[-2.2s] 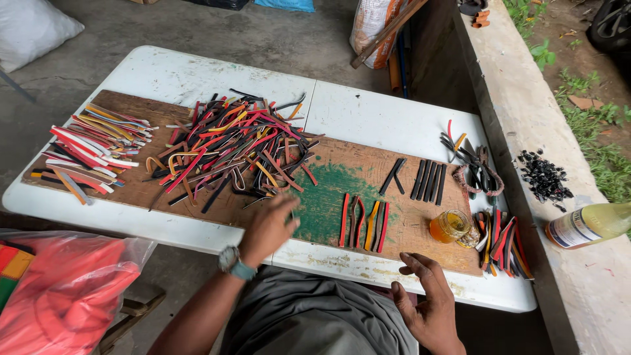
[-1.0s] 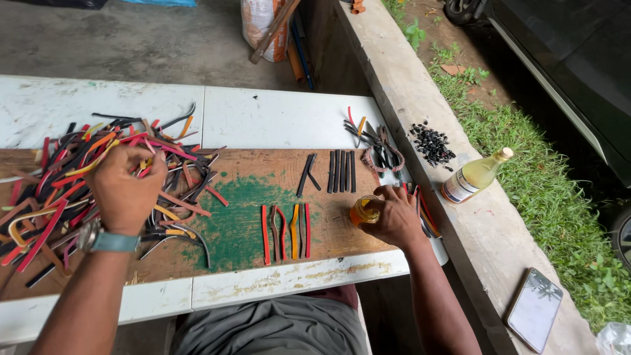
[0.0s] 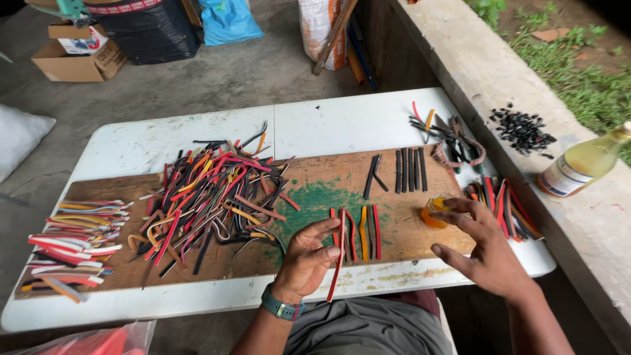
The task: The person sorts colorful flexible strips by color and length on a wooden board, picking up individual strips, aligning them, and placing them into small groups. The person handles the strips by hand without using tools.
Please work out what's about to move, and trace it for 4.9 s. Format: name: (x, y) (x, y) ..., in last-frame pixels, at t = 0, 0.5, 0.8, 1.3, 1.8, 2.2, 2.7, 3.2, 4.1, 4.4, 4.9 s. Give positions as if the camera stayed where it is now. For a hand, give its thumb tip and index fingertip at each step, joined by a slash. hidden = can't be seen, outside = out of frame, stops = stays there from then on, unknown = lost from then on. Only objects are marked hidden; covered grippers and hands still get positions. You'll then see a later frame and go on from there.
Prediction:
red strip with pale edge: (339, 256) (346, 276) (346, 275) (340, 278) (336, 277) (336, 269) (335, 268) (328, 261) (329, 250) (328, 251) (328, 260)
left hand: (335, 252)/(337, 223) (344, 268)/(351, 236) (344, 268)/(351, 237) (339, 267)/(346, 237) (336, 265)/(340, 236) (333, 266)/(333, 240) (333, 271)/(335, 238) (327, 272)/(326, 233) (330, 282)/(328, 217) (326, 282)/(328, 216) (324, 289)/(328, 222)
right hand: (435, 249)/(437, 214) (385, 293)/(365, 238) (377, 297)/(362, 249) (371, 302)/(355, 260) (359, 317)/(345, 271) (362, 316)/(353, 272) (355, 308)/(350, 267) (359, 312)/(348, 264) (353, 318)/(345, 273) (351, 347)/(334, 301) (344, 332)/(334, 286)

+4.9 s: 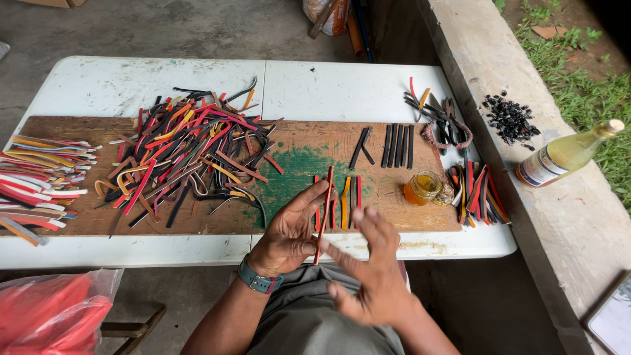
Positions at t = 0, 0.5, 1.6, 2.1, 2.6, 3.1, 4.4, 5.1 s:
red strip with pale edge: hidden (296, 206) (281, 192) stops
long pinkish-red strip: (235, 118) (235, 118) (235, 118) (235, 118) (235, 118) (222, 118) (323, 227) (327, 246)
left hand: (315, 245)/(325, 182) (308, 229)/(308, 186) (257, 240)/(265, 221) (195, 172)/(186, 155) (226, 137)/(226, 132) (207, 108)/(199, 107) (322, 218)/(328, 197) (323, 211)/(323, 195)
right hand: (329, 288)/(325, 244) (382, 246)/(390, 212) (417, 204)/(425, 184) (431, 205)/(436, 192) (428, 209)/(433, 195) (427, 202)/(427, 189) (382, 217)/(387, 189) (348, 219)/(348, 190)

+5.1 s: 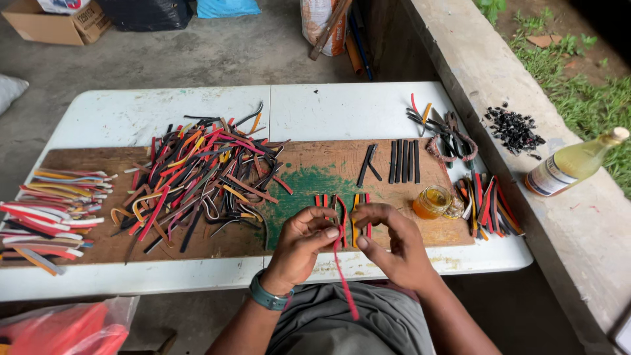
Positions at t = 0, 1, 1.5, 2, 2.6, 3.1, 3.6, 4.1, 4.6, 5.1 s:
long pinkish-red strip: (340, 268) (317, 256) (336, 239) (328, 237) (326, 252) (325, 234) (333, 241) (341, 244) (340, 244) (334, 244)
left hand: (334, 232)/(334, 216) (321, 220)/(309, 209) (327, 233)/(318, 206) (318, 228)/(311, 206) (314, 220)/(302, 210) (314, 222)/(304, 208) (323, 233)/(318, 210) (331, 232)/(326, 209) (329, 229)/(322, 212) (324, 225)/(314, 211)
right hand: (361, 241)/(359, 212) (337, 273)/(335, 243) (332, 251)/(360, 204) (338, 260)/(347, 215) (332, 267)/(330, 232) (328, 256)/(350, 216) (420, 219)/(430, 200) (427, 216)/(434, 200) (369, 271)/(339, 218) (347, 274)/(346, 243)

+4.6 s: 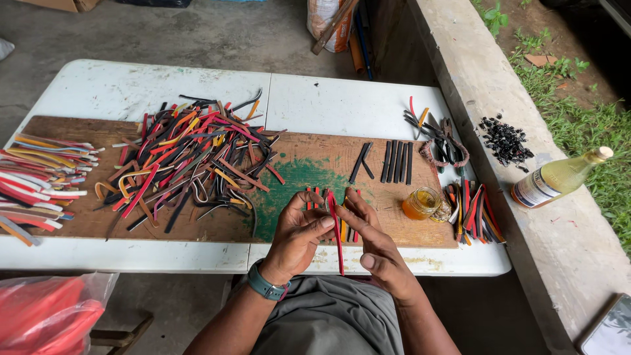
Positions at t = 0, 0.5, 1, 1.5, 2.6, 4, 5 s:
long pinkish-red strip: (337, 235) (331, 235) (339, 208) (334, 223) (339, 221) (339, 214) (338, 223)
left hand: (327, 220)/(321, 202) (322, 215)/(313, 200) (333, 221)/(326, 201) (326, 222)/(317, 207) (329, 244)/(333, 214) (327, 246)/(339, 203) (327, 256)/(339, 209)
right hand: (365, 262)/(339, 209) (343, 264)/(344, 233) (344, 244)/(363, 205) (342, 263)/(342, 225) (426, 227)/(435, 206) (343, 297)/(337, 249) (346, 274)/(344, 238)

